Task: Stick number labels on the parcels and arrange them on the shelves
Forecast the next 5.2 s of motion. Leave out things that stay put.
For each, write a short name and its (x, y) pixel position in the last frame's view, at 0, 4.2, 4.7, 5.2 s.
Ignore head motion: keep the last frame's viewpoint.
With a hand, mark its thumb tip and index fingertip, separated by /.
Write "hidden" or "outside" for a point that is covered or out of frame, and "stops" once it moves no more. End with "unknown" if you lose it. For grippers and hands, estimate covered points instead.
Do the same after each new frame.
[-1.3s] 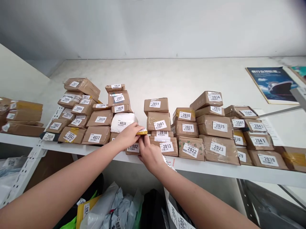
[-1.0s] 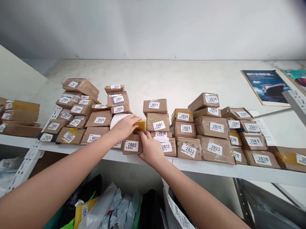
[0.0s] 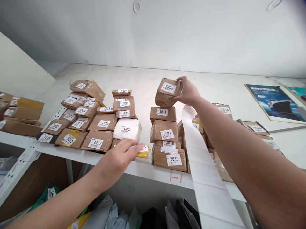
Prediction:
brown cardboard box labeled 2002: (168, 92) (195, 105) stops
yellow padded envelope labeled 2031: (142, 151) hidden hidden outside

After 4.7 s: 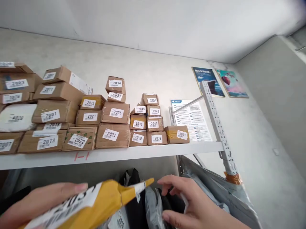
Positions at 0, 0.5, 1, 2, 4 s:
yellow padded envelope labeled 2031: hidden (189, 179) (182, 144) (218, 138) (211, 140)
long strip of number labels: hidden hidden (223, 212) (256, 197) (254, 198)
right hand: (166, 211)/(160, 183) (222, 193)/(187, 154) (191, 158)/(183, 135) (217, 139)/(216, 139) (199, 135)/(201, 129)

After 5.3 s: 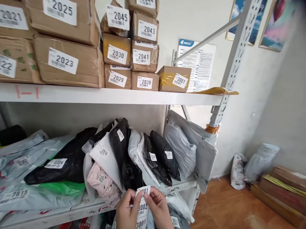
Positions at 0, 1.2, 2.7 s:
long strip of number labels: (142, 209) (172, 172) (201, 181)
left hand: (140, 192)/(136, 204) (178, 153)/(183, 152) (210, 162)/(201, 168)

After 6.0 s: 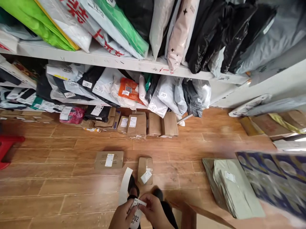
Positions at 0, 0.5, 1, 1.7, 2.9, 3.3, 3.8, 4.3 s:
long strip of number labels: (133, 210) (139, 214) (136, 198) (138, 196) (123, 195) (121, 192) (119, 187) (119, 185)
right hand: (138, 205)/(139, 202) (142, 206)/(143, 208) (141, 194)/(140, 195) (144, 189)/(143, 187) (142, 186)/(143, 186) (128, 190)/(128, 187) (120, 182)/(122, 179) (125, 167)/(127, 166)

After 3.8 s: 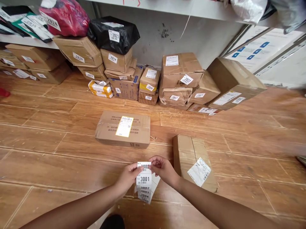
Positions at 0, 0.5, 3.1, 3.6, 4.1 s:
long strip of number labels: (144, 183) (142, 180) hidden (132, 89) (114, 89)
wide cardboard box labeled 2022: (181, 70) (181, 70) (173, 66) (143, 63) (140, 62)
left hand: (145, 166)/(146, 169) (138, 173)/(135, 172) unknown
right hand: (147, 168)/(149, 164) (155, 141)/(157, 143) (185, 70)/(188, 78) (154, 70)/(155, 81) (146, 62)/(154, 64)

